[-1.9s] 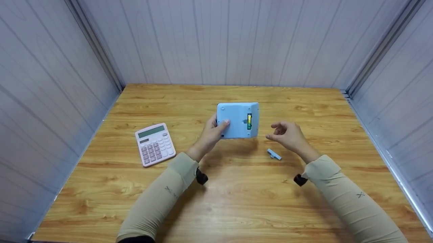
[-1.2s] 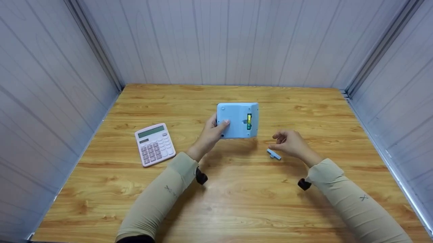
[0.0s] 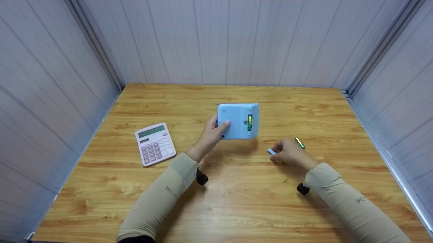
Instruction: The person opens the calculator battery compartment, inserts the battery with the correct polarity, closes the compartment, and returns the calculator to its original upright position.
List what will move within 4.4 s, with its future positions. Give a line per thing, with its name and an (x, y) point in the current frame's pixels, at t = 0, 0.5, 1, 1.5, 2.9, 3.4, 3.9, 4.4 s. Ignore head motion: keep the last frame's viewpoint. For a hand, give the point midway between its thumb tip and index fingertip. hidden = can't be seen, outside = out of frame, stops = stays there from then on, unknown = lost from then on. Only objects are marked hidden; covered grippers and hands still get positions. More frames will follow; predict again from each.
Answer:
small blue battery cover: (273, 153) (272, 152) (272, 143) (272, 133) (266, 124) (262, 124) (257, 123) (255, 122)
right hand: (269, 155) (269, 155) (268, 145) (269, 135) (262, 125) (258, 124) (254, 123) (250, 123)

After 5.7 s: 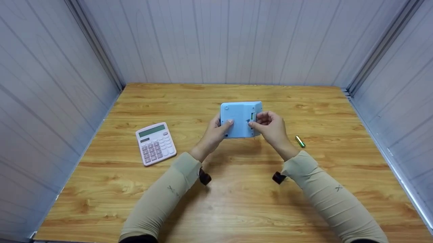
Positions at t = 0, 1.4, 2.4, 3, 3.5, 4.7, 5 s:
blue calculator: (241, 119) (241, 120) (242, 122) (244, 121) (244, 122) (246, 129) (246, 129)
left hand: (230, 113) (229, 113) (232, 117) (236, 118) (236, 122) (240, 136) (239, 136)
right hand: (251, 119) (254, 115) (255, 119) (255, 119) (254, 119) (253, 126) (257, 127)

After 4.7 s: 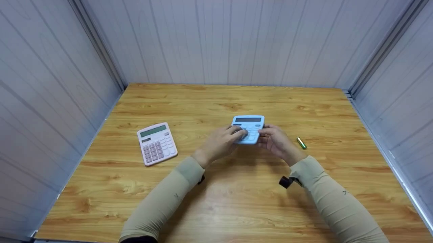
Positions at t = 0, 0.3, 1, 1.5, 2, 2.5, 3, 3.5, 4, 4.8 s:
blue calculator: (247, 130) (247, 130) (249, 136) (248, 142) (247, 147) stops
left hand: (242, 137) (241, 137) (234, 126) (231, 131) (229, 137) (231, 138) (230, 137) (230, 138) (229, 139) (226, 136)
right hand: (255, 127) (258, 128) (260, 133) (259, 138) (259, 142) (259, 143) (259, 145) (260, 144) (259, 145) (259, 139)

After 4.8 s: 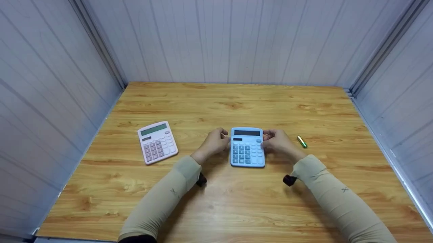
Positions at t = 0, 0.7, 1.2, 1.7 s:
left hand: (227, 135) (215, 131) (206, 129) (194, 124)
right hand: (260, 138) (257, 128) (248, 126) (238, 126)

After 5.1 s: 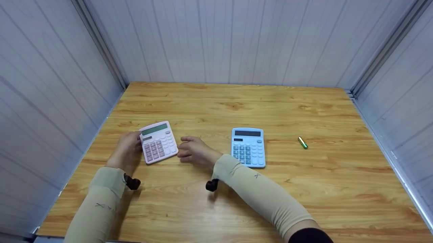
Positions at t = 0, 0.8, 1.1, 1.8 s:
pink calculator: (158, 142) (159, 143) (161, 142) (172, 136)
left hand: (143, 132) (138, 134) (141, 133) (151, 127)
right hand: (177, 142) (177, 146) (179, 145) (186, 143)

